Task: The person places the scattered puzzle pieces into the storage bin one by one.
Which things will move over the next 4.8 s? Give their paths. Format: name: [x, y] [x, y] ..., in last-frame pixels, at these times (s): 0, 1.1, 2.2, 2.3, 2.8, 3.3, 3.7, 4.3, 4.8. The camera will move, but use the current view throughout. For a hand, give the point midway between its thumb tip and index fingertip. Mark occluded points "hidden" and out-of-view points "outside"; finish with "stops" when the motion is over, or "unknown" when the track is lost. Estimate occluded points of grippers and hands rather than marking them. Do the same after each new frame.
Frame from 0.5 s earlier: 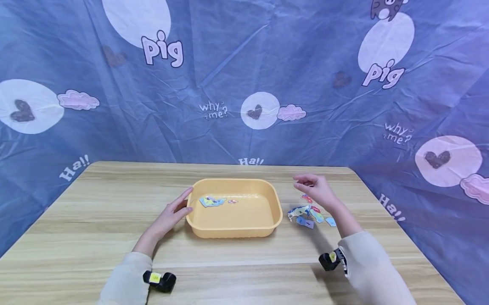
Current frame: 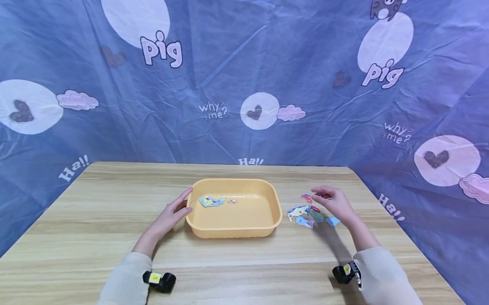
small light-blue and white puzzle piece: [305, 222] [306, 223] [306, 222] [306, 222] [305, 222] [306, 222] [308, 221] [305, 211] [293, 198]
right hand: [318, 195] [320, 224] [318, 226] [318, 226] [318, 225] [319, 226] [322, 225] [318, 215] [305, 202]

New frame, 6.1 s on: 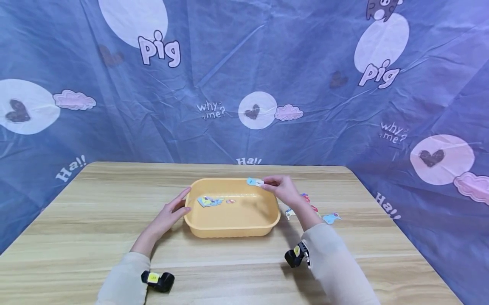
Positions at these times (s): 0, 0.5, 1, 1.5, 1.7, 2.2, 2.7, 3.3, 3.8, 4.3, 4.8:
small light-blue and white puzzle piece: [255, 182] [246, 185] [241, 188] [241, 192] [242, 192] [243, 195] [244, 197] [245, 199] stops
right hand: [267, 185] [257, 188] [252, 190] [251, 194] [251, 193] [252, 195] [256, 198] [258, 200] [260, 200] [254, 195] [251, 190]

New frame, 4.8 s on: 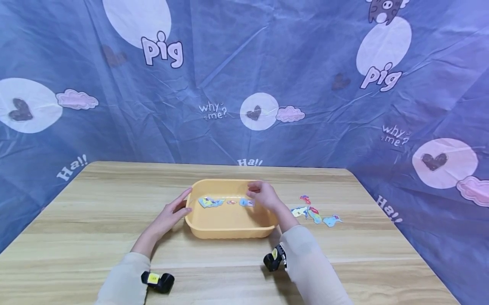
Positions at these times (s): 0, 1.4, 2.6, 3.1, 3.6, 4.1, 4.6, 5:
right hand: [252, 191] [298, 190] [320, 214] [322, 221] [324, 221] [326, 220] stops

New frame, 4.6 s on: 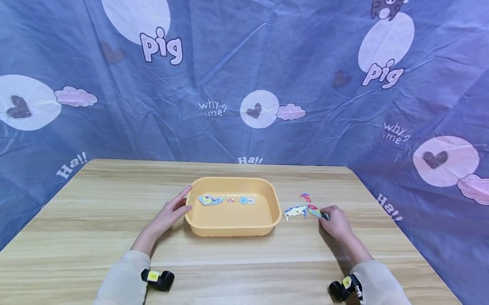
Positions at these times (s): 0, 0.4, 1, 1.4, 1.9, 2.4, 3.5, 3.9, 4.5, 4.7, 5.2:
green and blue puzzle piece with red patch: [315, 211] [315, 211] [315, 211] [314, 210] [315, 210] [314, 208] [307, 196] [300, 187] [283, 178] [278, 176] [263, 174]
right hand: [327, 217] [329, 217] [329, 216] [329, 217] [330, 217] [330, 214] [322, 200] [314, 191] [296, 182] [291, 180] [275, 178]

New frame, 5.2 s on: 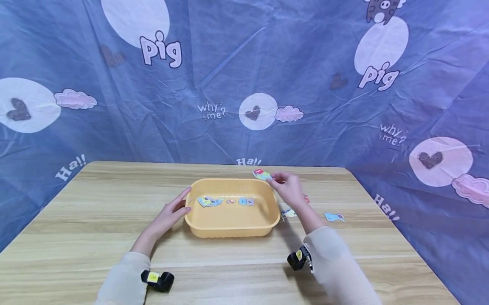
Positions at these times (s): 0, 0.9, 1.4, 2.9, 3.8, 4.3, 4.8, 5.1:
green and blue puzzle piece with red patch: [262, 175] [236, 182] [223, 184] [203, 198] [203, 204] [202, 207] [202, 211] [202, 211]
right hand: [274, 179] [247, 186] [233, 188] [215, 201] [214, 208] [213, 210] [213, 214] [213, 214]

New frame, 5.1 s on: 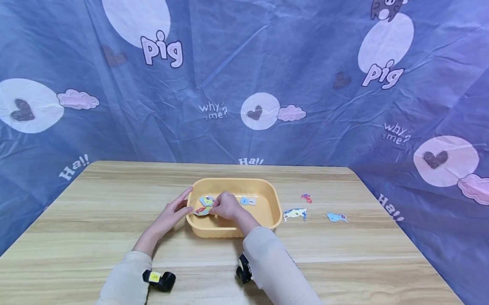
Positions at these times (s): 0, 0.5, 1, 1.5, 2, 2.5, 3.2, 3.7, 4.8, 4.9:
right hand: [215, 214] [215, 214] [215, 210] [223, 196] [241, 187] [264, 184] [298, 181] [311, 184] [315, 199] [314, 199]

